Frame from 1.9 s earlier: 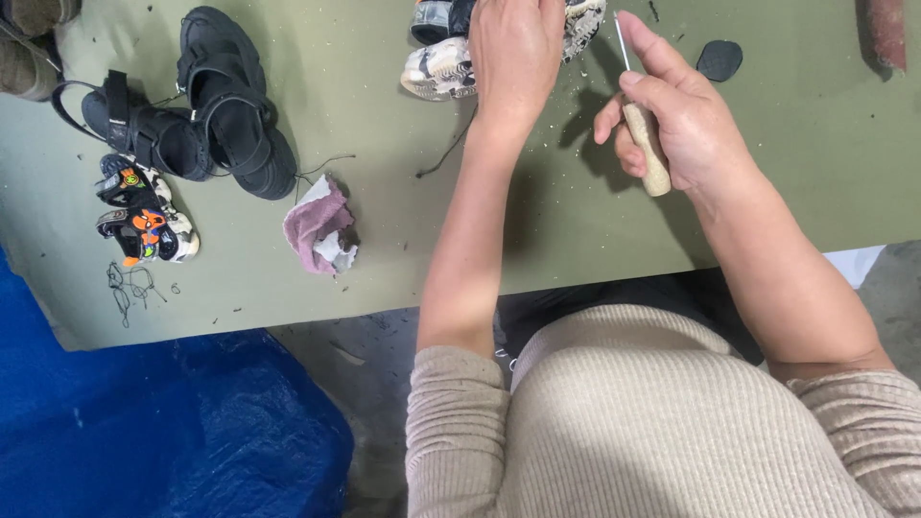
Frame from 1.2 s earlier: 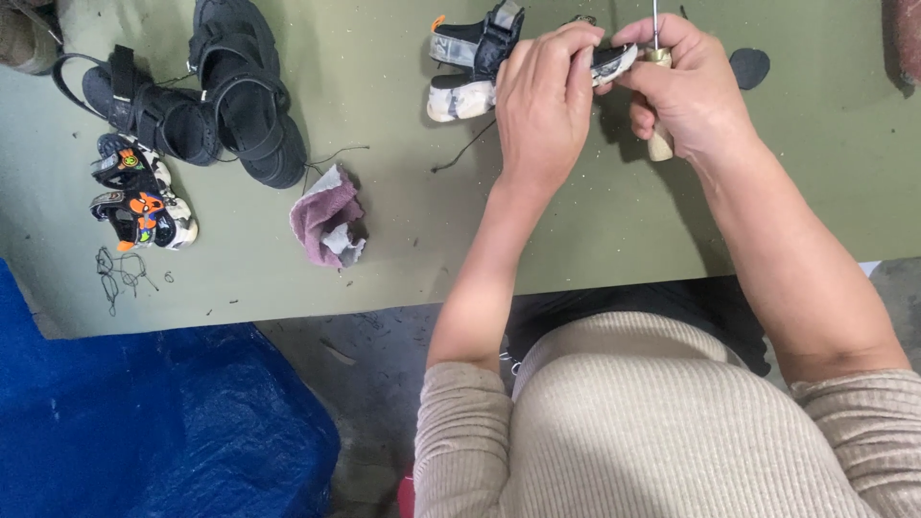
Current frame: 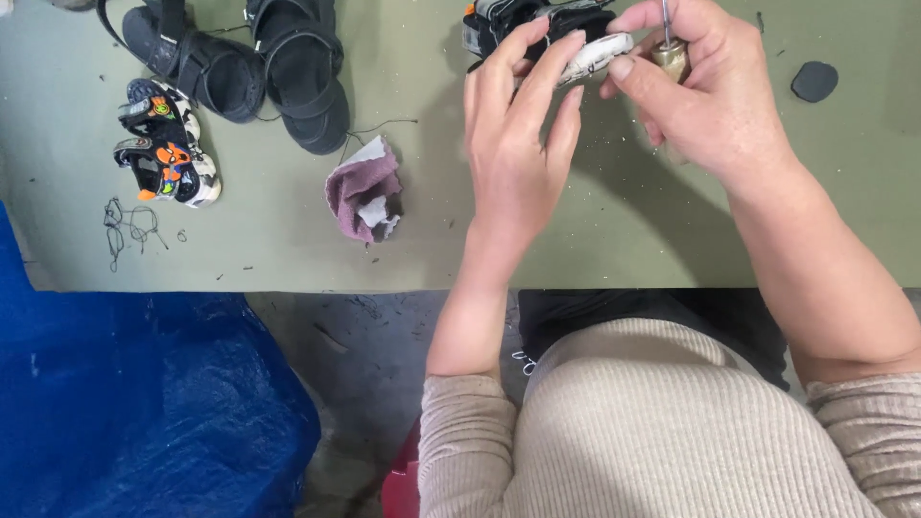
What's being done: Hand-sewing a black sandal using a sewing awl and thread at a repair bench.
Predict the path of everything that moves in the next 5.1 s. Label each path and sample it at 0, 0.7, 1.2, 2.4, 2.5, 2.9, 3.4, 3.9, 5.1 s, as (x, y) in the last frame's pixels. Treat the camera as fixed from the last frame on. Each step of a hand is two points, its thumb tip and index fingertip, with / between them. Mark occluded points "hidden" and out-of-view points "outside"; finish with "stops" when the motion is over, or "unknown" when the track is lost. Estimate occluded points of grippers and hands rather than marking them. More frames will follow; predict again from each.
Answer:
child's black sandal with white patterned sole: (550, 36) (546, 54) (545, 68) (540, 74) (540, 75) (540, 74) (539, 78) (538, 85) (640, 81)
wooden-handled sewing awl: (671, 65) (660, 192) (647, 196) (652, 200) (653, 201) (651, 200) (648, 205) (645, 206) (749, 132)
left hand: (568, 86)/(576, 38) (569, 100)/(579, 65) (569, 115)/(584, 82) (564, 123)/(578, 97) (561, 125)/(577, 96) (565, 122)/(579, 97) (563, 127)/(577, 102) (568, 127)/(571, 115) (662, 162)/(675, 166)
right hand: (612, 59)/(616, 37) (646, 159)/(652, 47) (629, 160)/(631, 63) (631, 166)/(634, 65) (636, 165)/(634, 65) (635, 164)/(636, 66) (628, 170)/(627, 74) (627, 179)/(620, 81) (703, 97)/(770, 9)

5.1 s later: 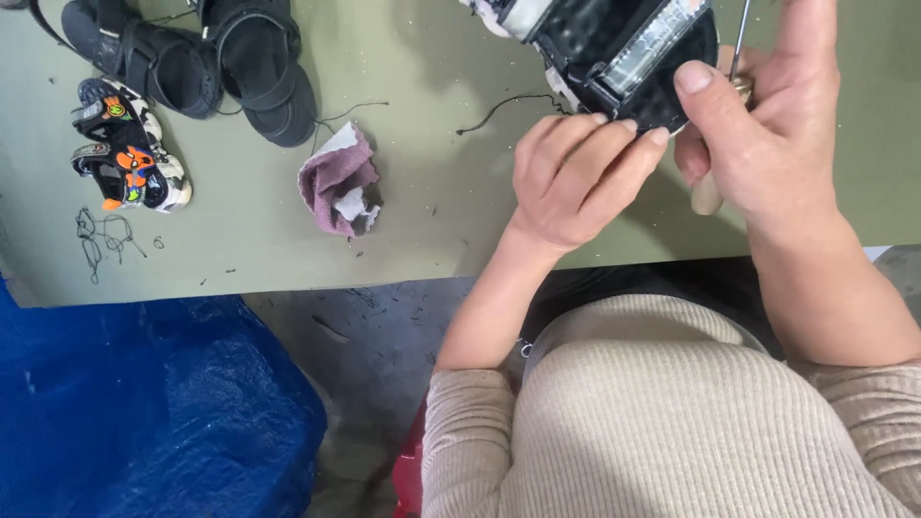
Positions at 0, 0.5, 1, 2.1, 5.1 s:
child's black sandal with white patterned sole: (612, 43) (667, 13) outside (699, 8) hidden
wooden-handled sewing awl: (735, 94) (787, 77) (850, 57) (782, 115) (764, 54)
black sewing thread: (504, 102) (503, 108) (502, 129) (617, 131) (674, 34)
left hand: (641, 133)/(655, 138) (636, 92)/(674, 86) (693, 75)/(711, 83) (683, 115)/(705, 101) (450, 237)/(455, 223)
right hand: (683, 56)/outside (740, 38)/outside (796, 25)/outside outside outside

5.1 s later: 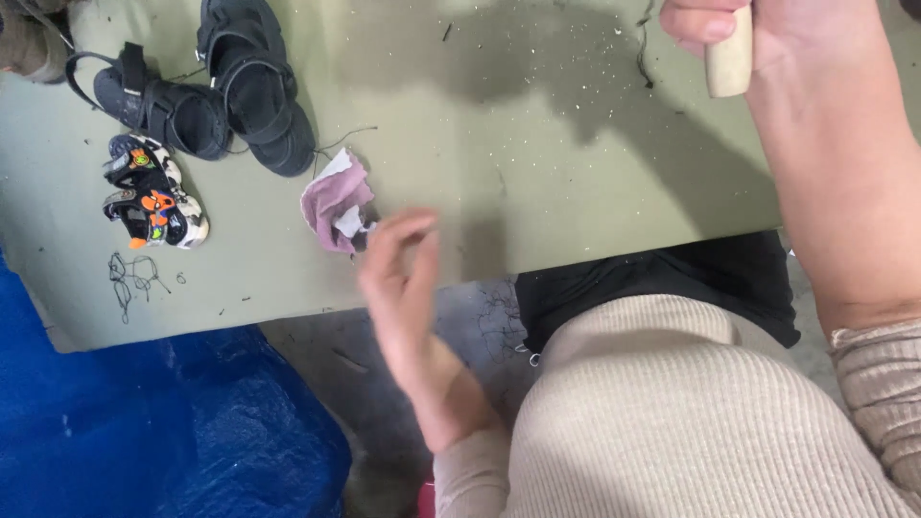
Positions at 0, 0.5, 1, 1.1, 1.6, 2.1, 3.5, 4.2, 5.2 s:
child's black sandal with white patterned sole: hidden (470, 101) (468, 95) (478, 74) (497, 20) (516, 4) outside (521, 8) (580, 11)
wooden-handled sewing awl: (728, 50) (723, 135) (663, 119) (662, 96) (695, 55) (712, 75) (712, 59) (736, 57) (766, 86)
black sewing thread: (643, 43) (633, 63) (608, 109) (597, 129) (622, 68) stops
left hand: (433, 237)/(435, 222) (599, 128)/(616, 126) (609, 83)/(605, 56) (596, 65)/(605, 44) outside/(593, 12) outside outside outside (677, 51)/(692, 42)
right hand: (908, 14)/(910, 28) (733, 2)/(737, 37) (626, 17)/(623, 37) (629, 10)/(618, 23) outside/(658, 5) (690, 11)/outside (680, 16)/outside (703, 10)/outside (741, 42)/(717, 12)

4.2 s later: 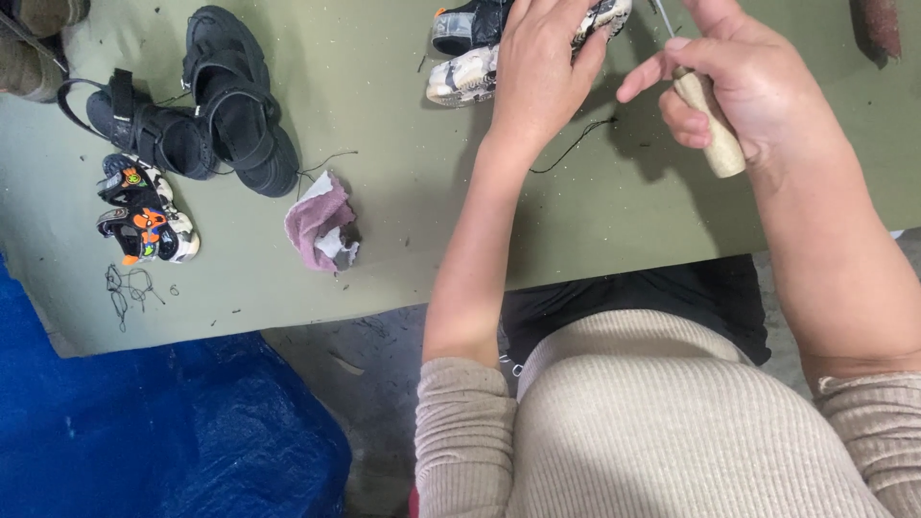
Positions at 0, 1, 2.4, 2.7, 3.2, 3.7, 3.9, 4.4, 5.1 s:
child's black sandal with white patterned sole: (494, 43) (539, 62) (513, 48) (523, 50) (550, 65) (555, 63) (555, 62) (548, 68) (504, 115)
wooden-handled sewing awl: (698, 98) (725, 130) (651, 172) (648, 178) (649, 183) (649, 182) (651, 184) (659, 188) (658, 184)
left hand: (599, 25)/outside (632, 101)/(645, 95) (576, 81)/(575, 58) (581, 82)/(574, 71) (568, 93)/(551, 68) (573, 95)/(558, 70) (572, 97)/(556, 73) (575, 106)/(565, 89) (580, 200)/(583, 210)
right hand: (665, 54)/outside (700, 88)/(678, 56) (632, 129)/(631, 7) (631, 139)/(638, 21) (633, 140)/(643, 13) (629, 145)/(637, 17) (630, 147)/(634, 17) (640, 147)/(631, 28) (658, 194)/(649, 142)

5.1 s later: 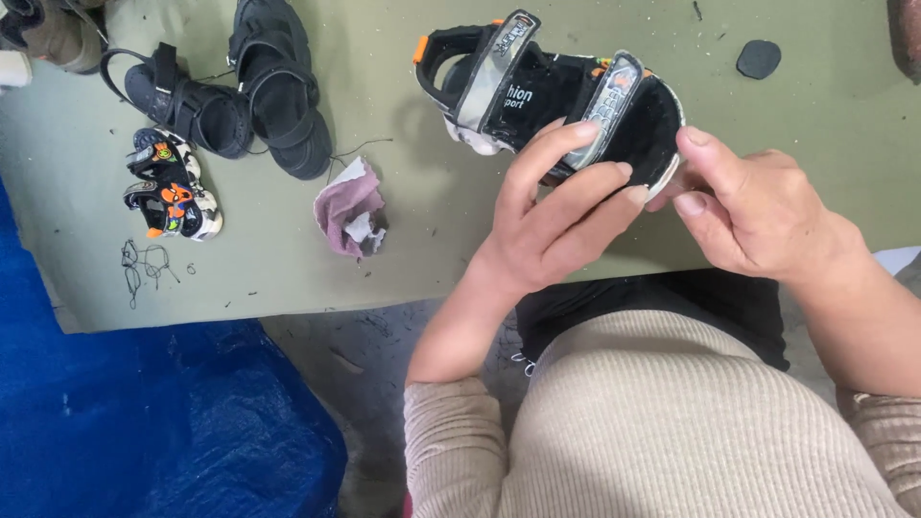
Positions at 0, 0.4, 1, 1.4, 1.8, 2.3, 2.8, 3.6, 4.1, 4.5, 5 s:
child's black sandal with white patterned sole: (554, 104) (546, 94) (562, 94) (560, 102) (565, 104) (545, 94) (533, 83) (535, 112) (538, 128) (533, 140) (530, 134)
wooden-handled sewing awl: (694, 181) hidden hidden hidden (681, 167) (664, 172) (647, 176) (609, 164) (601, 178) (593, 190) (590, 196)
black sewing thread: (636, 115) (636, 115) (636, 115) (636, 115) (636, 115) (636, 115) (636, 115) (636, 115) (558, 192) (545, 213) (586, 169)
left hand: (628, 183)/(635, 190) (644, 183)/(647, 202) (663, 176)/(665, 189) (670, 169)/(664, 178) (650, 166)/(656, 170) (627, 151)/(634, 152) (582, 126)/(613, 135) (565, 185)/(546, 174) (561, 185)/(553, 189) (557, 215)/(552, 217) (542, 175)/(543, 167)
right hand: (691, 192)/(690, 138) (697, 181)/(695, 144) (693, 188)/(697, 140) (687, 182)/(691, 139) (677, 176)/(683, 137) (660, 153)/(669, 107) (636, 137)/(637, 104) (605, 168)/(613, 113) (594, 188)/(604, 129) (592, 197)/(596, 142) (588, 204)/(589, 149)

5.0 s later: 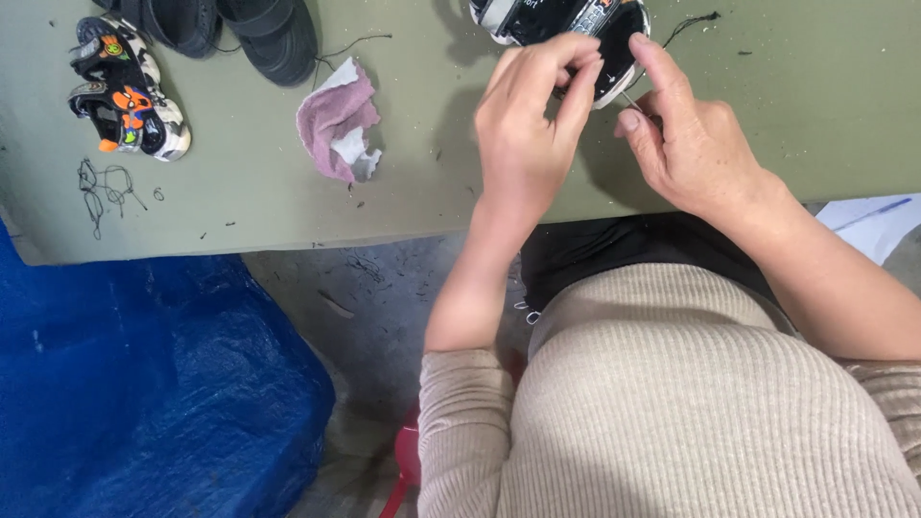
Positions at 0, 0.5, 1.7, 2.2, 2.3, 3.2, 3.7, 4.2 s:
child's black sandal with white patterned sole: (568, 22) outside (574, 18) outside outside outside outside outside
wooden-handled sewing awl: (635, 107) (642, 93) (672, 138) (651, 134) (656, 133) (670, 116) (707, 66) (721, 35)
black sewing thread: (669, 35) (681, 17) (676, 20) (661, 34) (664, 31) (655, 61) (680, 33) (685, 2)
left hand: (587, 66)/(593, 52) (611, 27)/outside (583, 35)/(623, 14) (594, 37)/(637, 9) (597, 38)/(641, 11) (601, 78)/(611, 46) (631, 20)/outside outside
right hand: (630, 118)/(642, 42) (631, 107)/(659, 17) (665, 143)/(637, 130) (643, 147)/(625, 122) (648, 142)/(627, 117) (666, 119)/(669, 53) (708, 67)/outside (725, 41)/outside

